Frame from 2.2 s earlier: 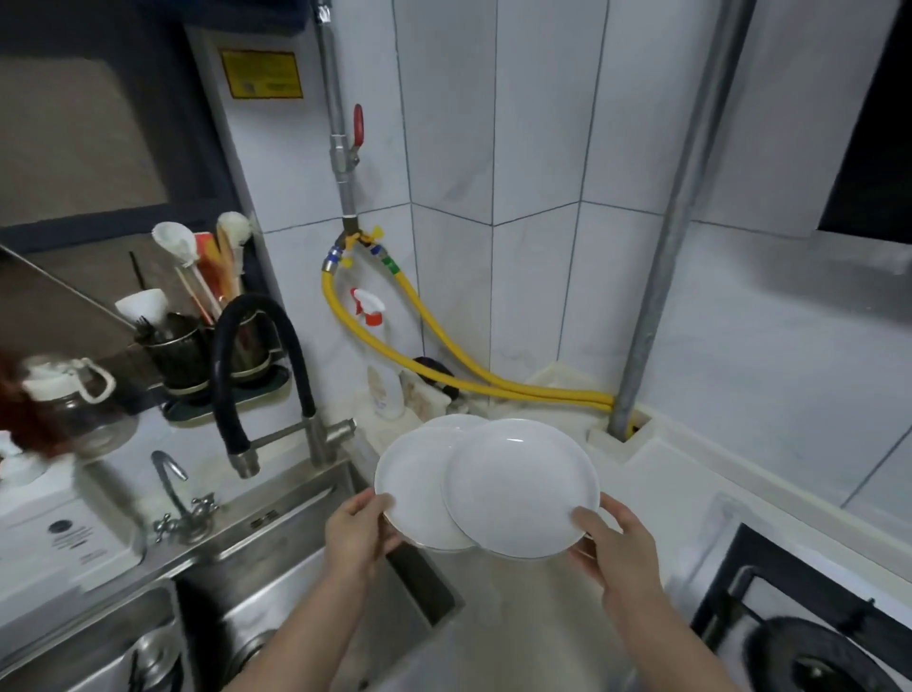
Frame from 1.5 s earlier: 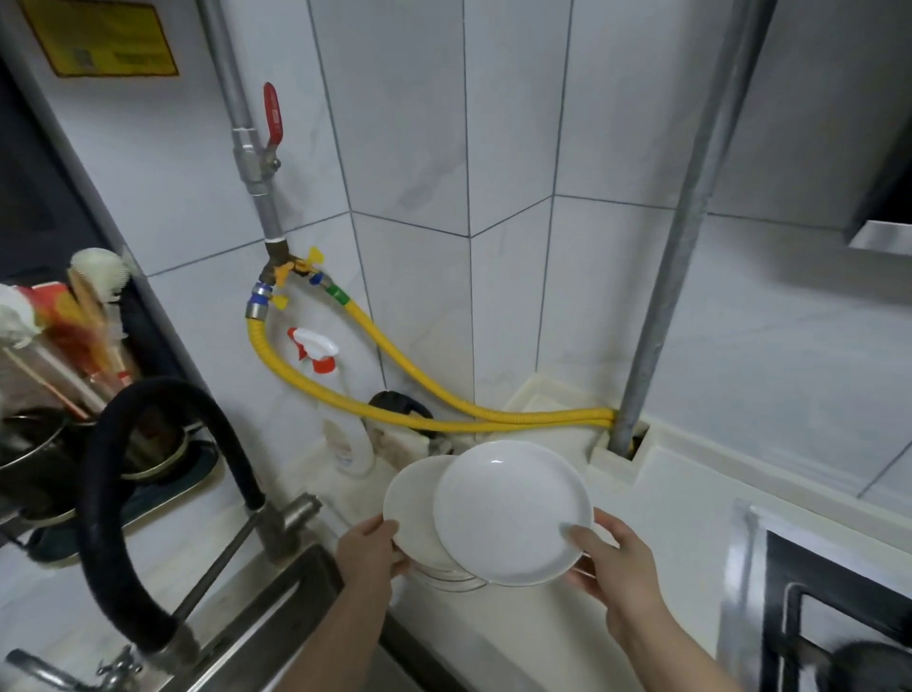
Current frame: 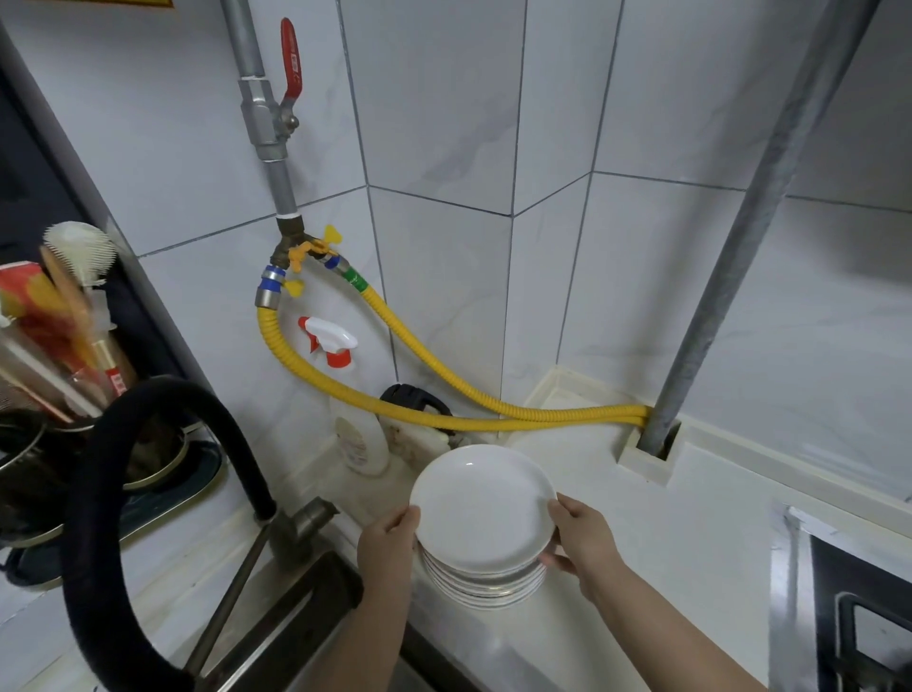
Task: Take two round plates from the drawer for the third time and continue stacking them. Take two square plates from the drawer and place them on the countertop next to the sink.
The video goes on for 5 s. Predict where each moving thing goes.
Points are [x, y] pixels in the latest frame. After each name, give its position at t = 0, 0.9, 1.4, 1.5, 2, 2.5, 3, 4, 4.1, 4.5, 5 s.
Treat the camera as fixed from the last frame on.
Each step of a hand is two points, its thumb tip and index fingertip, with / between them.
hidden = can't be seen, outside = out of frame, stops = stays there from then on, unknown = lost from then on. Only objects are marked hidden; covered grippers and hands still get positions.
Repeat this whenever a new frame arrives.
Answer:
left hand: [417, 511]/[422, 510] [466, 585]/[452, 572] outside outside outside unknown
right hand: [553, 505]/[534, 501] [552, 576]/[551, 555] outside outside outside unknown

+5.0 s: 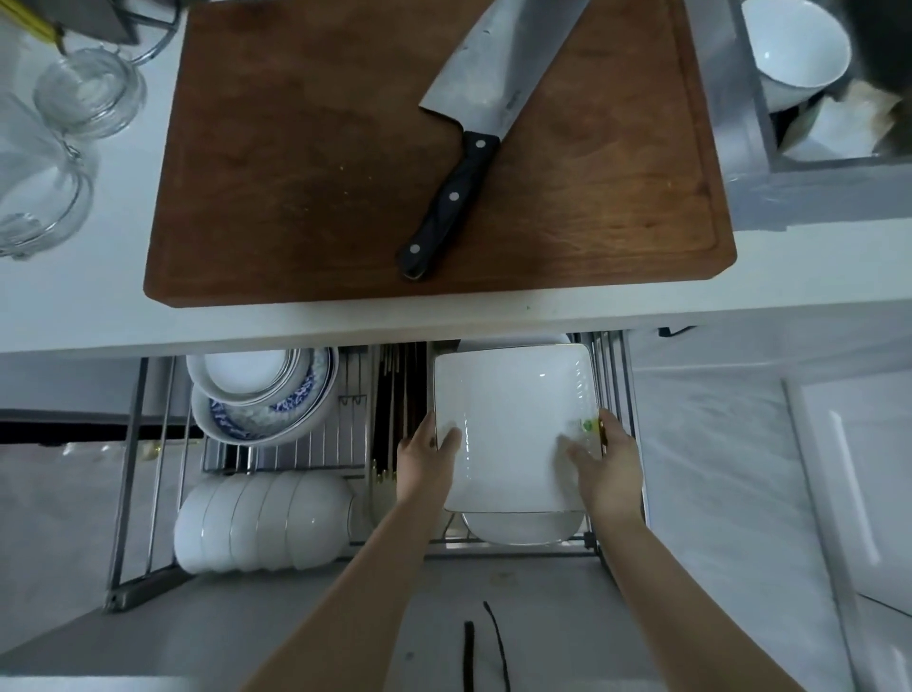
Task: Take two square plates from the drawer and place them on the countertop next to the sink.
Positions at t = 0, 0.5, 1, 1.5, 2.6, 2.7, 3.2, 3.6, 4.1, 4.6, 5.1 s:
square white plate with green mark: [517, 428] [544, 430] [566, 438] [582, 451] outside outside outside outside outside outside outside
square white plate: hidden [452, 438] [461, 436] [449, 455] outside outside outside outside outside outside outside
left hand: [457, 428]/[443, 423] [445, 410]/[449, 416] [453, 426]/[437, 436] [417, 440]/[417, 449] [897, 552]/[888, 655] outside outside outside outside outside outside
right hand: [559, 438]/[583, 412] [624, 429]/[630, 404] [641, 435]/[649, 414] [674, 463]/[671, 432] outside outside unknown

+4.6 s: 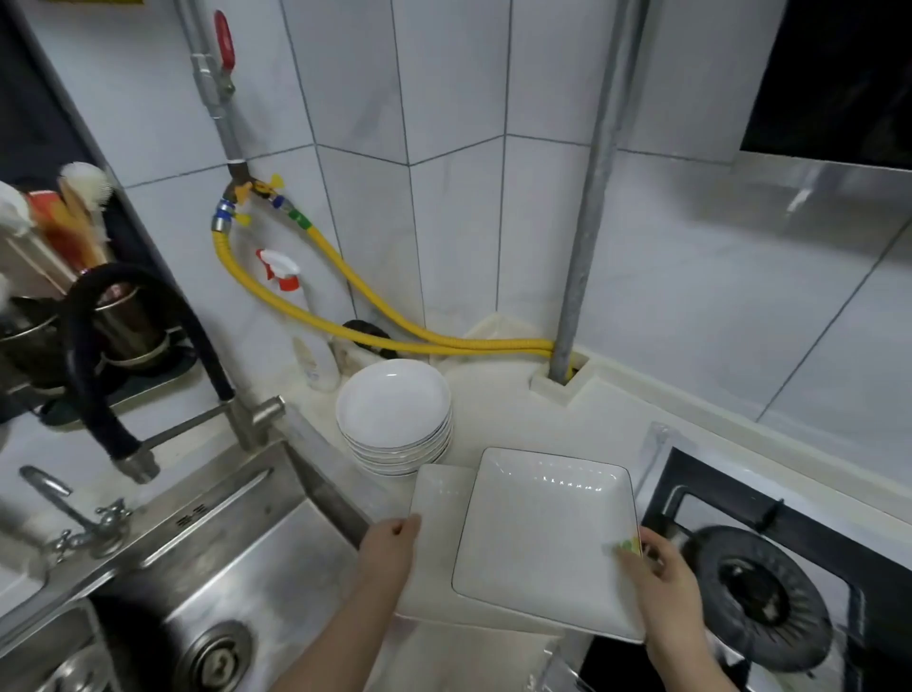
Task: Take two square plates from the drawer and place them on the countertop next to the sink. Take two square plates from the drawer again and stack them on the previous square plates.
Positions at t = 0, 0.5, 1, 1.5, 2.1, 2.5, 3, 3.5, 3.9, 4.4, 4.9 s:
square white plate with green mark: [550, 539] [558, 513] [553, 511] [522, 513] [509, 505] [507, 506] [507, 497] [507, 496] [515, 500] [515, 500] hidden
square white plate: [436, 545] [461, 496] [464, 491] [450, 491] hidden hidden hidden hidden hidden hidden hidden
left hand: [416, 514]/[424, 533] [453, 476]/[442, 489] [454, 474]/[451, 486] [442, 497]/[445, 494] [447, 499]/[446, 490] [441, 498]/[442, 484] [443, 481]/[439, 473] [425, 506]/[429, 506] [432, 657]/[422, 638] outside unknown
right hand: [616, 549]/[627, 529] [612, 530]/[622, 515] [609, 529]/[620, 513] [573, 524]/[586, 512] [559, 513]/[570, 516] [563, 526]/[554, 526] [554, 525]/[567, 507] [548, 556]/[549, 534] [497, 648]/[491, 603] outside unknown

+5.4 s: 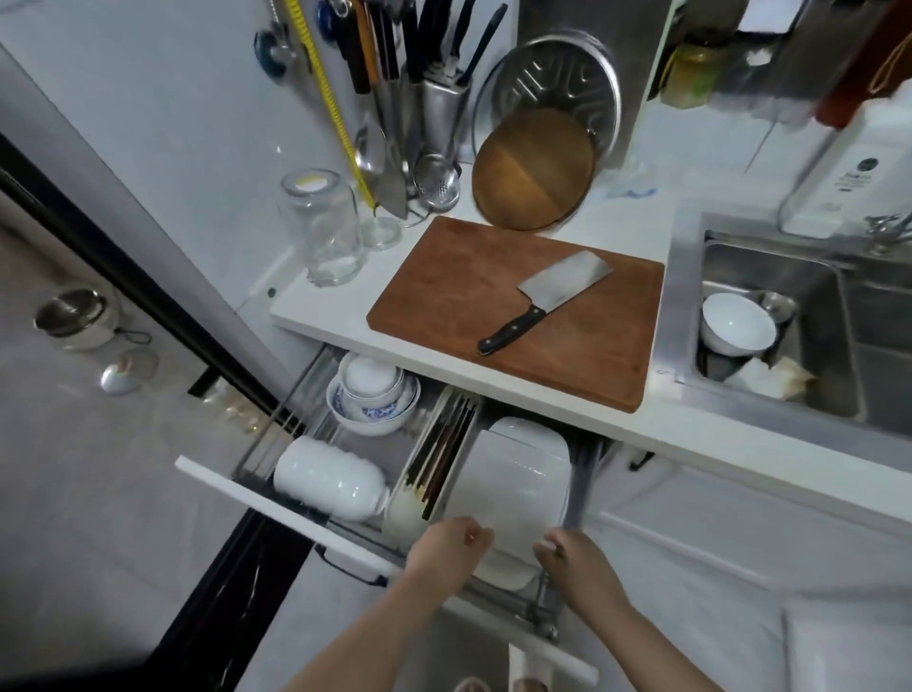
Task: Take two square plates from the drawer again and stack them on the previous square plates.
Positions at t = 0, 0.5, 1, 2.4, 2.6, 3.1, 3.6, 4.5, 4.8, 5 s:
square white plate: [509, 492] [509, 492] [510, 490] [541, 513] [546, 520] [566, 524] [663, 563] outside outside outside
square white plate: hidden hidden hidden [479, 477] [479, 476] [476, 473] [526, 509] outside outside outside
left hand: [491, 528]/[485, 541] [477, 473]/[473, 492] [476, 477]/[458, 461] [471, 475]/[461, 479] [463, 479]/[457, 481] [448, 468]/[450, 472] [483, 492]/[484, 504] outside/[911, 519] outside outside
right hand: [532, 540]/[547, 550] [520, 498]/[538, 493] [522, 492]/[566, 497] [590, 520]/[591, 511] [594, 530]/[597, 520] [622, 545]/[624, 534] [752, 612]/[749, 615] outside outside outside

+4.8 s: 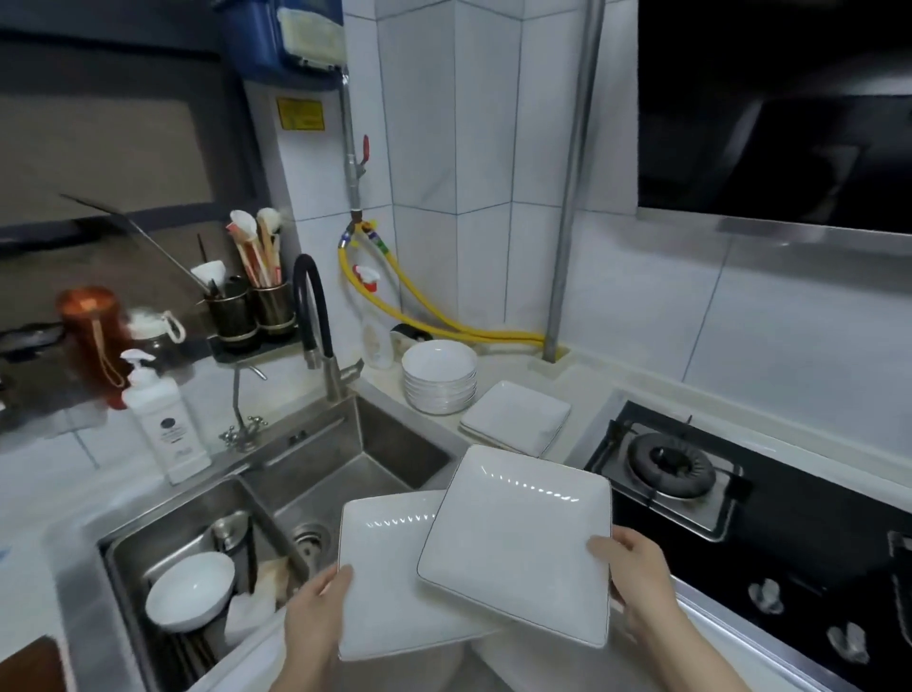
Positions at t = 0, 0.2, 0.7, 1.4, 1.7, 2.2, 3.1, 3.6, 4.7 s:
square white plate: [520, 541] [530, 502] [541, 432] [550, 408] [551, 403] [547, 406] [540, 418] [529, 413] [517, 410]
square white plate: [399, 574] [419, 533] [460, 433] [491, 396] [492, 401] [493, 396] [488, 402] [493, 381] hidden
left hand: [357, 571]/[361, 572] [379, 525]/[381, 522] [447, 425]/[449, 421] [483, 385]/[481, 388] [484, 389]/[485, 394] [484, 388]/[487, 389] [475, 398]/[479, 391] [488, 401]/[493, 397] [477, 392]/[478, 394]
right hand: [592, 549]/[583, 543] [595, 516]/[591, 512] [588, 432]/[588, 428] [590, 413]/[591, 407] [590, 407]/[590, 402] [585, 407]/[586, 404] [575, 417]/[578, 416] [563, 412]/[568, 411] [551, 411]/[556, 407]

